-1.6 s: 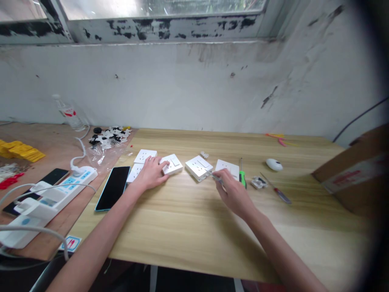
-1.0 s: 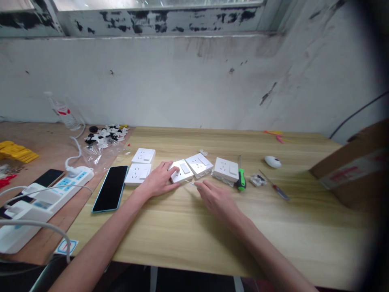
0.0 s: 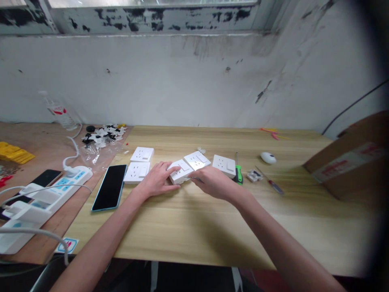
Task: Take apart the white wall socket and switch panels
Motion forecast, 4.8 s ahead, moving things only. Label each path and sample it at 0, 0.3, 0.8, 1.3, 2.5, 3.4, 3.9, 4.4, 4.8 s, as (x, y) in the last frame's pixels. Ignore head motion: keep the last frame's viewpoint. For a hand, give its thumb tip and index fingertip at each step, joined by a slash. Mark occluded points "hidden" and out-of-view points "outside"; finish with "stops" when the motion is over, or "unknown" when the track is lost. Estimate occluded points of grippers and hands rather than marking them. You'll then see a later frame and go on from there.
white socket cover plate: (181, 170) (179, 170) (180, 169) (175, 162) (167, 158) stops
white socket base with terminals: hidden hidden hidden (179, 176) (182, 179) (181, 184) (181, 183) (183, 184) (185, 184)
teal tester screwdriver: (203, 184) (211, 185) (191, 184) (188, 187) (220, 204) stops
white socket insert module: (254, 176) (254, 176) (254, 176) (254, 176) (254, 176) (252, 163) (195, 186) (210, 182) (210, 184)
left hand: (179, 186)/(182, 168) (176, 184)/(180, 167) (175, 183)/(179, 167) (174, 168)/(177, 160) (179, 183)/(177, 175) (174, 193)/(178, 176) (175, 187)/(176, 174) (173, 178)/(176, 177) (175, 177)/(175, 179)
right hand: (194, 178)/(190, 179) (204, 183)/(197, 177) (198, 189)/(187, 178) (195, 188)/(186, 179) (204, 148)/(205, 146) (247, 162)/(242, 153) (196, 190)/(198, 186) (212, 187)/(213, 185) (212, 190)/(214, 189)

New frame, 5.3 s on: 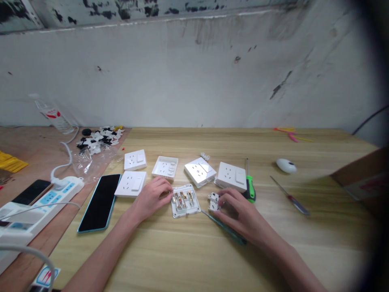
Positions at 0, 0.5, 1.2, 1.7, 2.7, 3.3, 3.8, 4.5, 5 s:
white socket insert module: (215, 202) (214, 202) (215, 201) (216, 202) (177, 200) stops
left hand: (173, 193)/(174, 194) (172, 192)/(177, 191) (174, 199)/(178, 200) (174, 200)/(179, 199) (175, 219)/(179, 190) (177, 216)/(179, 189) (177, 216)/(178, 191) (177, 215)/(178, 191) (179, 212)/(182, 189)
right hand: (217, 210)/(220, 209) (217, 210)/(220, 208) (218, 209)/(217, 203) (217, 210)/(216, 195) (185, 207)/(177, 198) (181, 207)/(175, 198) (182, 206)/(173, 200) (178, 207)/(174, 196) (200, 154)/(201, 147)

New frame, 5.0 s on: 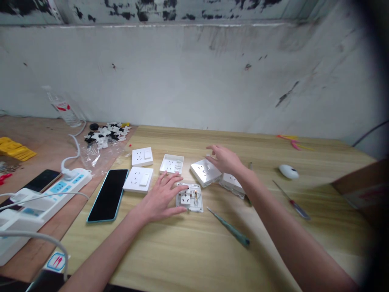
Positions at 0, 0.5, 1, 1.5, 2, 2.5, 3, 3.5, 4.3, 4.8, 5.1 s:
small white switch insert: (211, 157) (211, 157) (216, 170) (205, 191) (206, 191) (193, 193) (192, 193) (206, 194) (209, 196) (193, 193) (193, 193)
left hand: (186, 209)/(189, 188) (187, 202)/(191, 190) (189, 200)/(190, 192) (187, 202)/(189, 191) (183, 201)/(187, 189) stops
right hand: (207, 155)/(207, 148) (212, 158)/(208, 156) (215, 162)/(211, 163) (214, 192)/(203, 192) (205, 193)/(207, 191) (199, 200)/(192, 185) (197, 199)/(191, 188) (204, 192)/(214, 198) (209, 203)/(209, 188) (193, 200)/(193, 188) (194, 200)/(191, 187)

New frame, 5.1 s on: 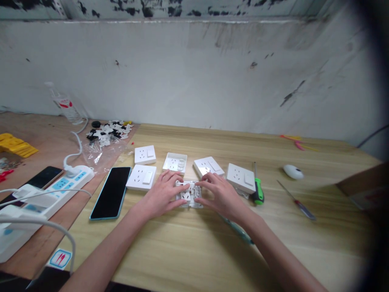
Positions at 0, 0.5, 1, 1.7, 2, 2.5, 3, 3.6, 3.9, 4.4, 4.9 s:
white socket cover plate: (208, 167) (208, 167) (208, 167) (208, 167) (208, 167) (208, 167) (208, 167) (208, 167) (208, 167) (214, 170) (205, 149)
white socket cover plate: (241, 177) (241, 177) (241, 177) (241, 177) (241, 177) (241, 177) (241, 177) (241, 177) (243, 178) (264, 170) (251, 150)
white socket cover plate: (141, 177) (141, 177) (141, 177) (141, 177) (141, 177) (141, 177) (141, 177) (141, 177) (149, 179) (143, 179) (143, 179)
white socket base with terminals: (190, 195) (190, 194) (191, 194) (190, 193) (191, 193) (194, 197) (196, 197) (190, 186) stops
white socket insert module: (186, 195) (186, 193) (187, 193) (185, 192) (187, 192) (191, 195) (192, 196) (186, 184) stops
small white switch insert: (197, 192) (196, 192) (197, 191) (199, 195) (200, 196) (201, 198) (204, 196) (197, 185) stops
left hand: (186, 200)/(191, 187) (187, 201)/(191, 187) (188, 202)/(190, 182) (186, 201)/(188, 184) (187, 201)/(187, 185) (186, 202)/(190, 185) (190, 204)/(193, 187) (170, 178)/(170, 169) (160, 175)/(155, 173) (213, 186)/(212, 165) (202, 143)/(201, 141)
right hand: (198, 199)/(195, 186) (196, 199)/(194, 188) (194, 199)/(192, 183) (190, 199)/(184, 190) (196, 202)/(186, 190) (207, 197)/(195, 183) (203, 202)/(197, 187) (230, 186)/(228, 175) (241, 189)/(244, 171) (264, 169)/(259, 163) (261, 141)/(243, 151)

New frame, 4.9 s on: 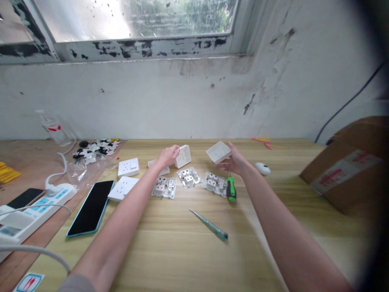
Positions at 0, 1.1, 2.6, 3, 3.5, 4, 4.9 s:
white socket cover plate: (219, 152) (207, 158) stops
white socket cover plate: (123, 188) (133, 190) (148, 194) (150, 193) (148, 192) (141, 185) (141, 183)
teal tester screwdriver: (211, 226) (211, 226) (161, 205) (159, 208) (163, 202) (162, 207) (196, 222)
left hand: (180, 150)/(180, 150) (140, 201)/(142, 182) (150, 209)/(150, 187) (147, 207)/(149, 187) (143, 199)/(147, 187) (132, 186)/(141, 182) (132, 174)/(131, 164)
right hand: (227, 144)/(216, 154) (184, 201)/(187, 197) (175, 212)/(162, 202) (168, 213)/(166, 215) (172, 207)/(166, 200) (174, 213)/(166, 207) (200, 223)/(194, 222)

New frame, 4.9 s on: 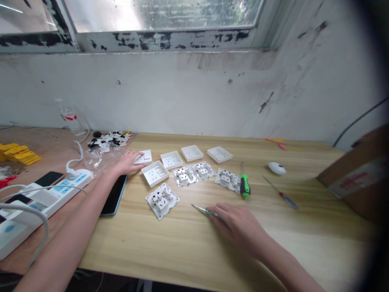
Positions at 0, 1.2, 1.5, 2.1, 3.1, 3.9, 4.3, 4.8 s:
white socket cover plate: (143, 157) (194, 194) (194, 193) (199, 194) (190, 182) (148, 153) (154, 152) (154, 152)
teal tester screwdriver: (211, 214) (222, 220) (217, 215) (220, 215) (223, 220) (245, 224) (247, 217) (255, 223)
left hand: (145, 165)/(144, 155) (199, 206)/(192, 186) (199, 206)/(192, 186) (199, 211)/(197, 189) (187, 185)/(187, 180) (143, 145)/(143, 144) (152, 160)/(151, 159) (156, 184)/(159, 178)
right hand: (215, 216)/(208, 214) (227, 229)/(216, 215) (224, 226)/(213, 212) (220, 214)/(212, 213) (229, 227)/(216, 219) (248, 227)/(235, 215) (249, 219)/(243, 209) (202, 208)/(193, 196)

